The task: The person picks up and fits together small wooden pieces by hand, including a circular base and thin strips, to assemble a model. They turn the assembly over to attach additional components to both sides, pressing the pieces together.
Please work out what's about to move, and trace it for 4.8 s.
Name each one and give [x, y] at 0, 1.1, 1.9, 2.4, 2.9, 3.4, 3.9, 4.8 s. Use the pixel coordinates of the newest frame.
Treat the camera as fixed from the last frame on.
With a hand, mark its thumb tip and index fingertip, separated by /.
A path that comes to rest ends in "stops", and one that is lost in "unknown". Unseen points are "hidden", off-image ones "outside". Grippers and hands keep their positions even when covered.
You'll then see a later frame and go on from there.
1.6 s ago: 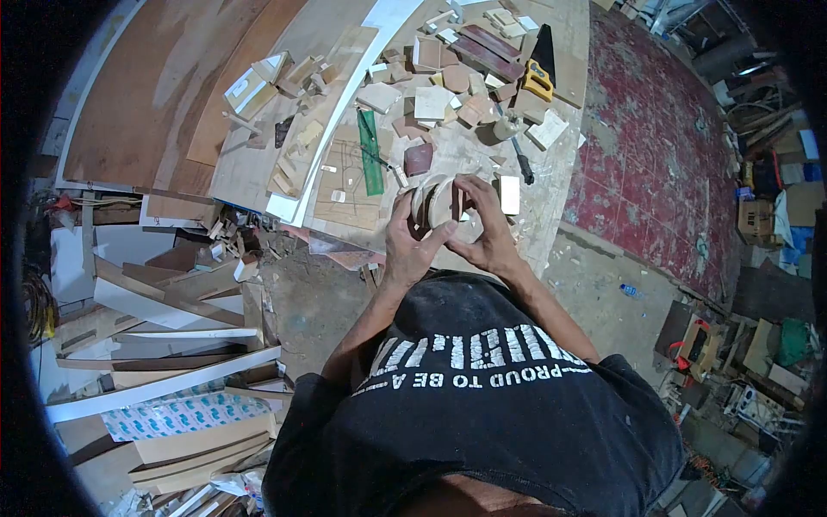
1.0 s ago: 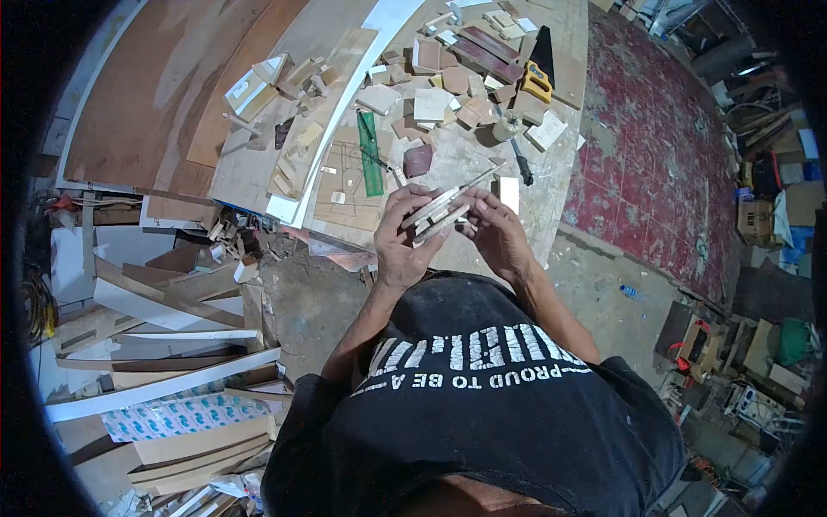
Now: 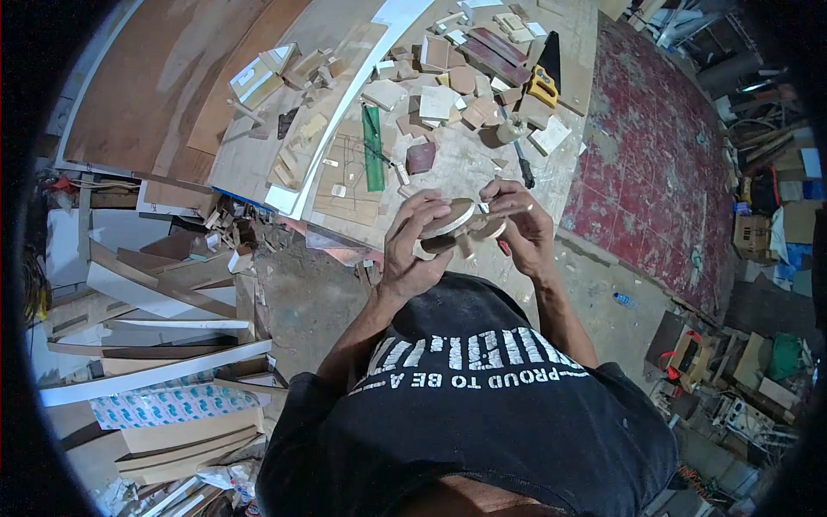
left hand: [450, 236]/[446, 209] [457, 251]/[448, 215] [423, 230]/[412, 203] [454, 261]/[451, 239] [432, 257]/[423, 223] [430, 252]/[439, 217] [426, 247]/[417, 208] [431, 248]/[429, 211]
right hand: [493, 222]/[489, 207] [502, 217]/[494, 206] [466, 225]/[462, 216] [450, 234]/[448, 221] [488, 226]/[481, 216] [504, 233]/[493, 218] [486, 213]/[483, 200] [486, 217]/[487, 203]

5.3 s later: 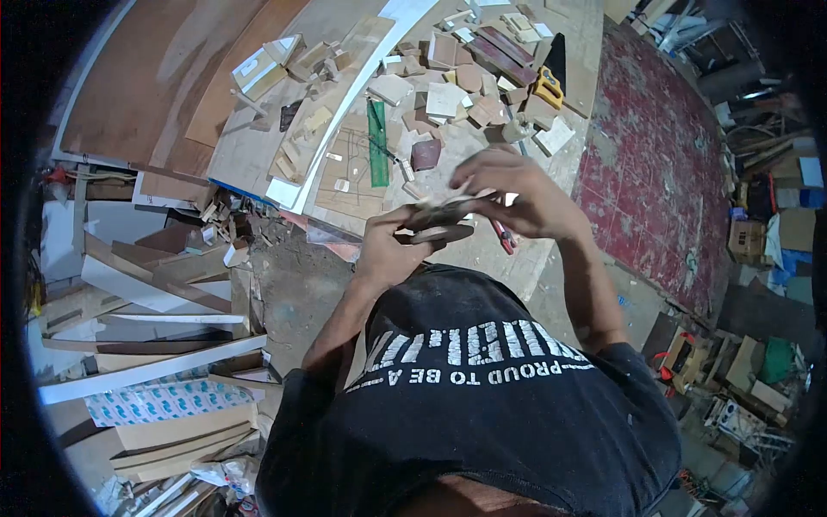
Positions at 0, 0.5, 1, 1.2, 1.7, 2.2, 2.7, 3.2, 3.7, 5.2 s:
left hand: [438, 244]/[435, 218] [443, 255]/[438, 224] [425, 233]/[415, 200] [446, 270]/[442, 236] [467, 274]/[464, 248] [479, 261]/[472, 231] [452, 228]/[440, 205] [439, 221]/[424, 192] [404, 193]/[415, 197] [447, 252]/[436, 241]
right hand: [470, 208]/[476, 198] [483, 209]/[485, 203] [484, 225]/[490, 220] [476, 214]/[480, 204] [506, 216]/[507, 209] [521, 211]/[520, 214] [498, 202]/[485, 174] [458, 211]/[442, 176] [435, 188]/[434, 181] [453, 252]/[452, 226]

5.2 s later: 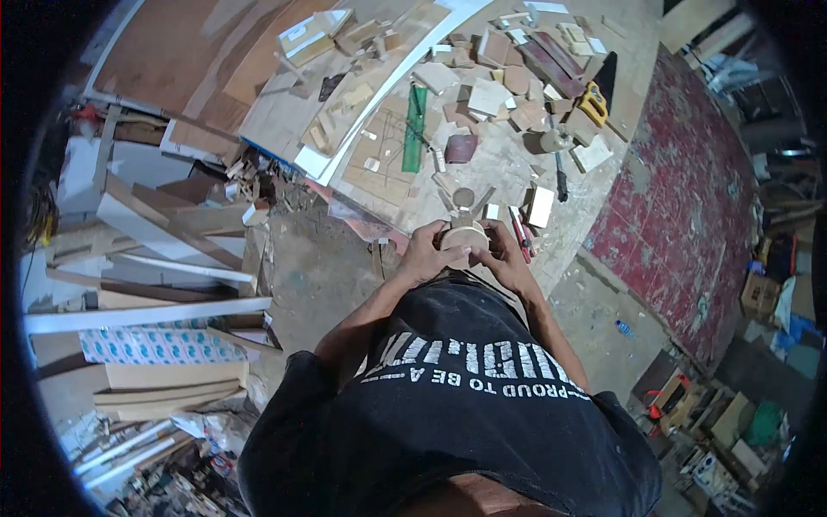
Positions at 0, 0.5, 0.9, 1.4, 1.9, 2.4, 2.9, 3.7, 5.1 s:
left hand: [465, 250]/[456, 237] [421, 228]/[416, 221] [438, 220]/[423, 202] [479, 236]/[475, 203] [473, 230]/[467, 195] [464, 213]/[462, 187] [487, 219]/[479, 181] [475, 226]/[483, 190] [418, 230]/[404, 212]
right hand: [471, 251]/[475, 225] [435, 234]/[429, 222] [445, 215]/[446, 212] [498, 226]/[498, 214] [492, 218]/[494, 213] [488, 226]/[501, 196] [491, 232]/[504, 210] [487, 249]/[500, 228] [507, 217]/[504, 216]

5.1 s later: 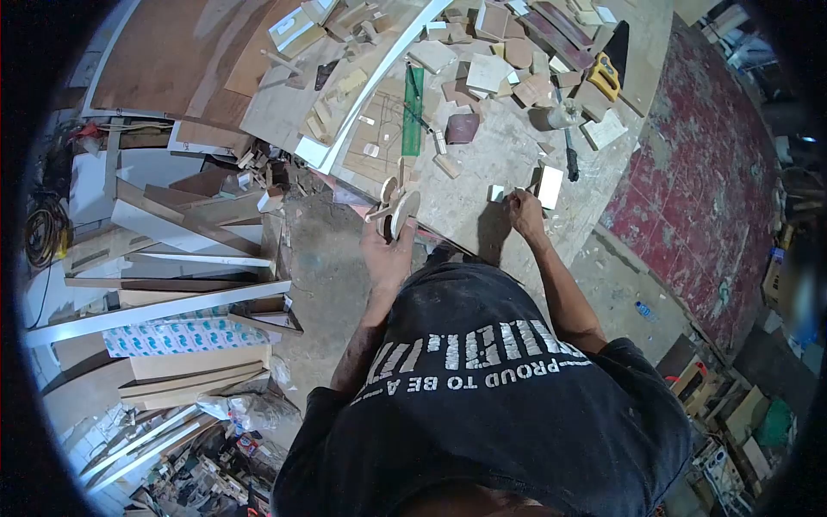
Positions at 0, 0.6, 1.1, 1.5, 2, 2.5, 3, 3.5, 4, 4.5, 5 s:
left hand: [409, 221]/[394, 202] [396, 204]/[378, 190] [390, 212]/[371, 191] [407, 205]/[387, 181] [443, 223]/[414, 175] [417, 188]/[427, 157] [412, 170]/[439, 174] [282, 172]/[348, 112] [342, 172]/[374, 138] [421, 175]/[451, 163] [460, 213]/[456, 156]
right hand: [512, 199]/[510, 198] [504, 210]/[511, 190] [497, 202]/[505, 179] [433, 210]/[432, 195] [450, 198]/[452, 191] [474, 202]/[479, 203] [476, 207]/[477, 203] [475, 211]/[478, 208] [489, 196]/[492, 194] [489, 199]/[489, 195] [492, 206]/[487, 195]

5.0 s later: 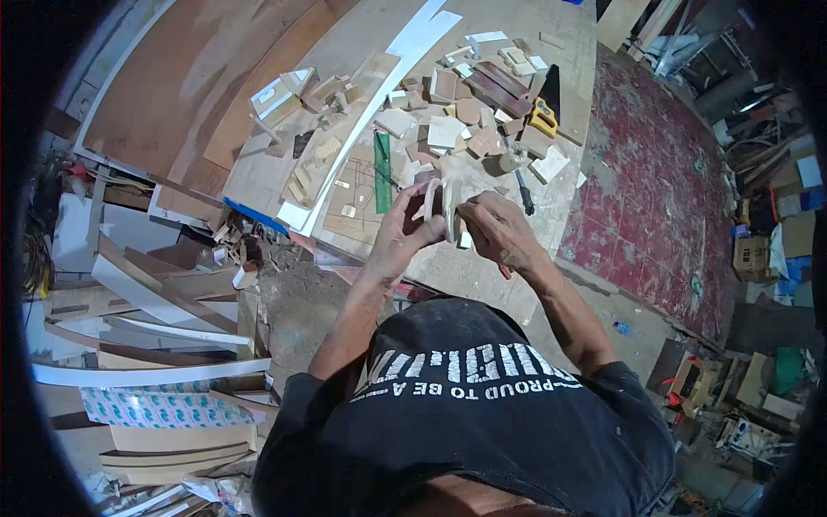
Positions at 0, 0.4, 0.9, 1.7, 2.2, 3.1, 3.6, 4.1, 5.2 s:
left hand: [447, 222]/[435, 184] [458, 247]/[424, 170] [459, 252]/[432, 172] [469, 256]/[446, 173] [458, 232]/[439, 179] [459, 224]/[419, 150] [473, 256]/[431, 159] [471, 265]/[457, 179] [470, 258]/[441, 166]

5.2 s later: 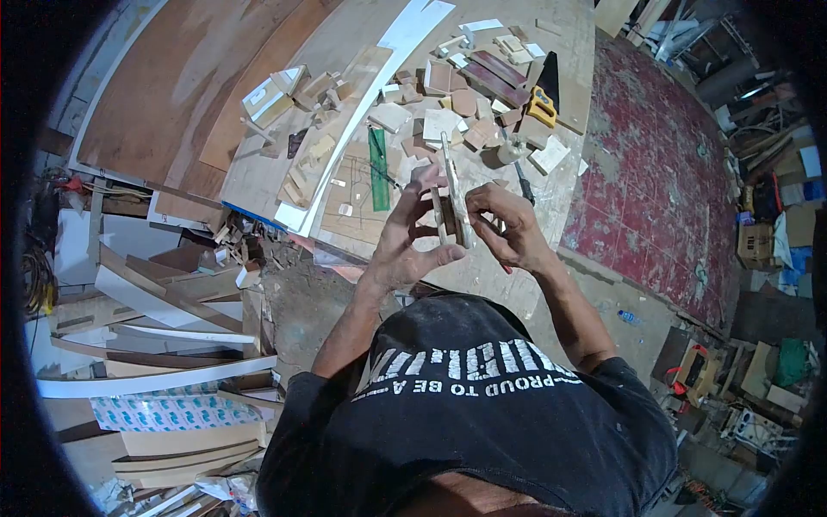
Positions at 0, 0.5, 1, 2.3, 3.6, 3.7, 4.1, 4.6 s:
left hand: [464, 265]/[432, 168] [456, 249]/[430, 172] [450, 248]/[439, 182] [455, 258]/[417, 164] [458, 255]/[437, 186] [458, 253]/[437, 186] [457, 253]/[436, 189] [464, 253]/[435, 175]

